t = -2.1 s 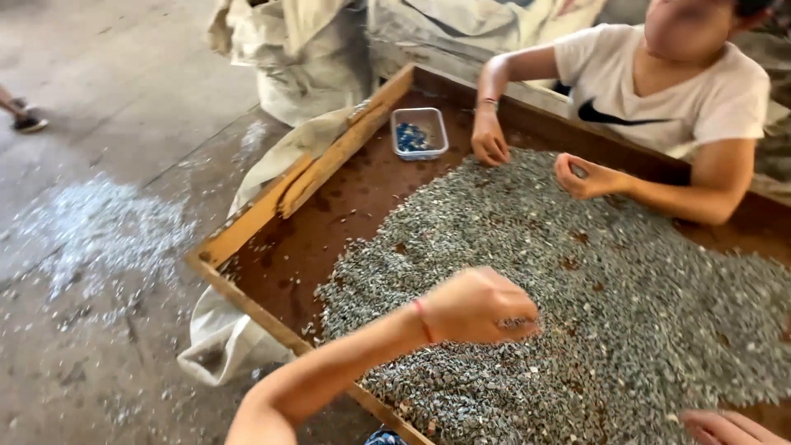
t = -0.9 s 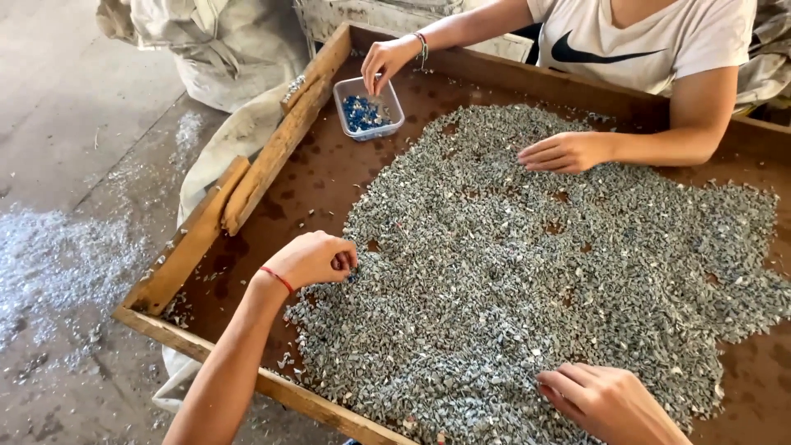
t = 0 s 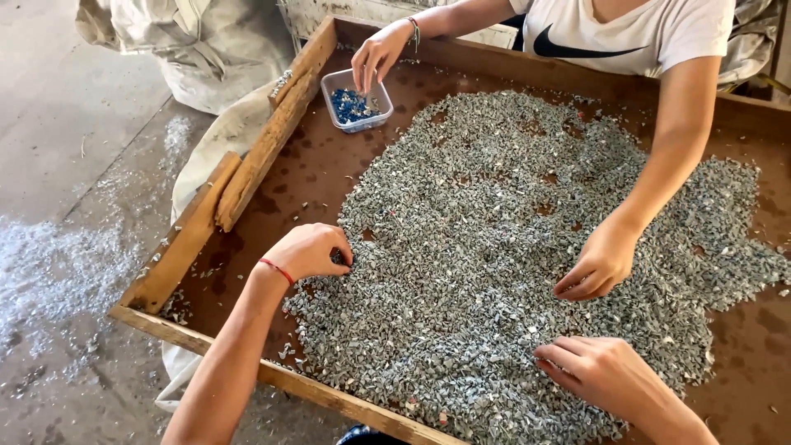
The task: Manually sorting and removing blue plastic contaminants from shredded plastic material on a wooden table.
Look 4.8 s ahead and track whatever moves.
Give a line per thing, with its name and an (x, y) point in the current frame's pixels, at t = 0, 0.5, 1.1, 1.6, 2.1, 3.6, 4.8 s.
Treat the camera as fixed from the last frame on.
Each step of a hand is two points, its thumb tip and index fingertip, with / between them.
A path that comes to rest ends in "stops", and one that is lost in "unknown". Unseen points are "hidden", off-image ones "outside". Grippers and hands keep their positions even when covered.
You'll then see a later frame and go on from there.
left hand: (347, 269)/(347, 266) (339, 262)/(346, 266) (347, 260)/(351, 262) (349, 258)/(350, 261) (355, 253)/(353, 251) (389, 262)/(384, 258) (380, 260)/(377, 255)
right hand: (541, 365)/(545, 358) (544, 368)/(545, 357) (541, 371)/(541, 361) (541, 371)/(542, 360) (537, 369)/(543, 363) (416, 339)/(417, 337) (456, 337)/(458, 336)

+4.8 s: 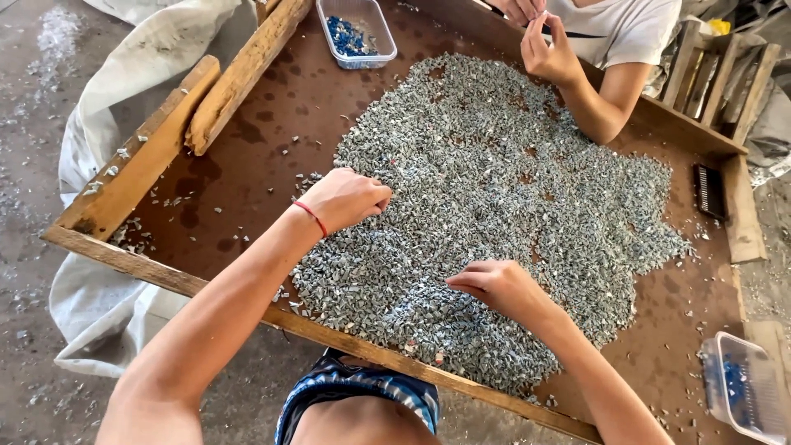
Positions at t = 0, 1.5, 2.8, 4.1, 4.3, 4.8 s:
left hand: (379, 212)/(377, 207) (371, 204)/(369, 199) (370, 201)/(365, 196) stops
right hand: (455, 289)/(457, 289) (456, 300)/(455, 300) (447, 307)/(447, 307) (447, 306)/(446, 307) (446, 305)/(446, 306) (454, 288)/(452, 285)

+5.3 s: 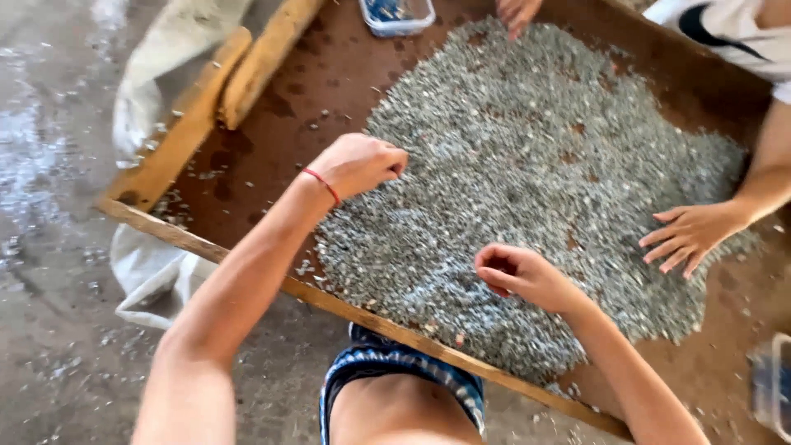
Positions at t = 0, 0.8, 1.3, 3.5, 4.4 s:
left hand: (397, 177)/(393, 171) (595, 307)/(599, 303) outside (546, 327)/(545, 332) (549, 326)/(555, 328)
right hand: (481, 273)/(478, 277) (742, 382)/(732, 370) outside unknown

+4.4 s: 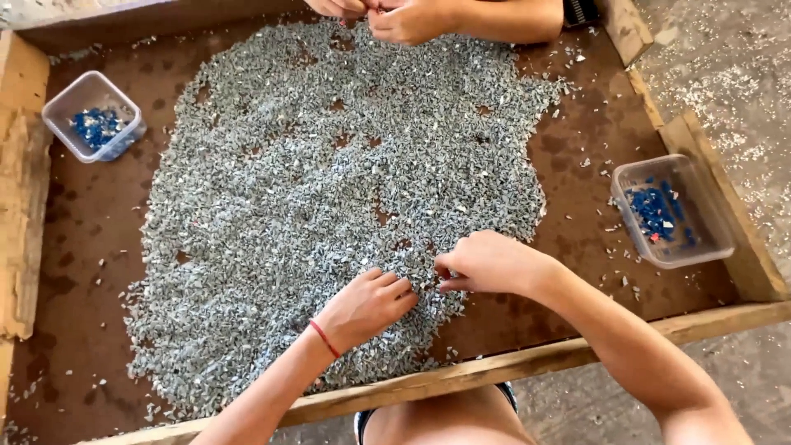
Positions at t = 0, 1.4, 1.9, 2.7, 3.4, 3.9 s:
left hand: (402, 306)/(407, 304) (396, 304)/(391, 297) (392, 336)/(383, 332) (397, 333)/(394, 325) (409, 310)/(409, 308) (409, 303)/(415, 299)
right hand: (439, 289)/(449, 276) (410, 304)/(418, 297) (414, 304)/(419, 297) (545, 175)/(541, 166) (657, 204)/(666, 188) (674, 198)/(669, 177)

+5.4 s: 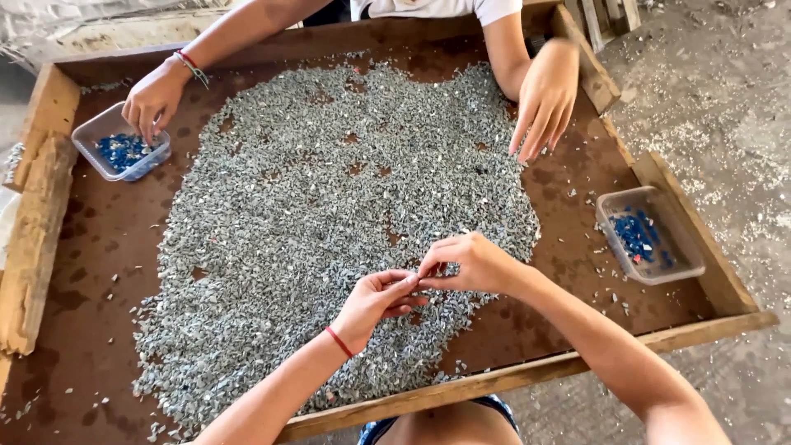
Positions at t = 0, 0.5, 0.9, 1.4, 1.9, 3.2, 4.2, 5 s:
left hand: (417, 277)/(422, 276) (419, 278)/(423, 278) (420, 281)/(426, 283) (421, 285)/(428, 282) (426, 300)/(429, 294) (434, 328)/(430, 322) (425, 312)/(416, 313) (424, 310)/(411, 312)
right hand: (421, 284)/(421, 278) (426, 276)/(427, 276) (425, 280)/(427, 278) (424, 281)/(426, 279) (489, 244)/(489, 240) (620, 141)/(625, 155) (391, 239)/(391, 237) (391, 228)/(395, 234)

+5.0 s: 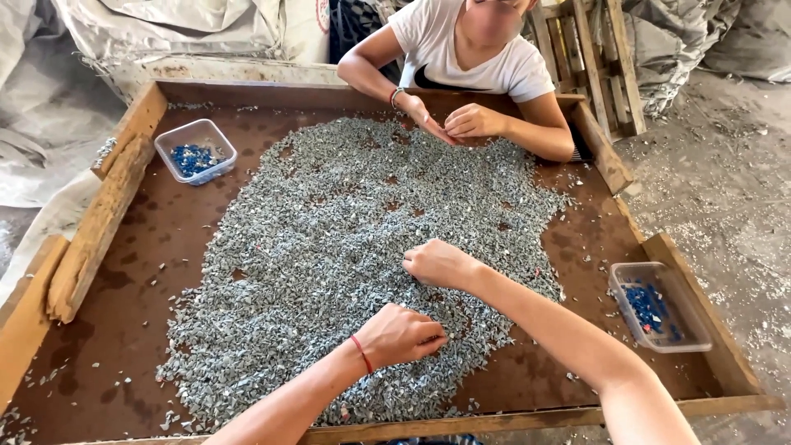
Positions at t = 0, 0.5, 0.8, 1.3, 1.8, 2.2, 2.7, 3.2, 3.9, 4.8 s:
left hand: (447, 340)/(433, 341) (443, 333)/(435, 338) (446, 339)/(442, 341) (444, 345)/(442, 346) (454, 343)/(453, 342) (455, 320)/(457, 315) (452, 312)/(463, 306) (450, 316)/(455, 309) (453, 323)/(458, 321) (438, 289)/(449, 309)
right hand: (419, 263)/(421, 270) (488, 265)/(489, 264) (567, 265)/(566, 263) (582, 262)/(578, 252) (508, 299)/(505, 291) (450, 319)/(446, 304) (457, 305)/(457, 300) (478, 287)/(473, 288) (461, 326)/(452, 311) (568, 269)/(564, 261)

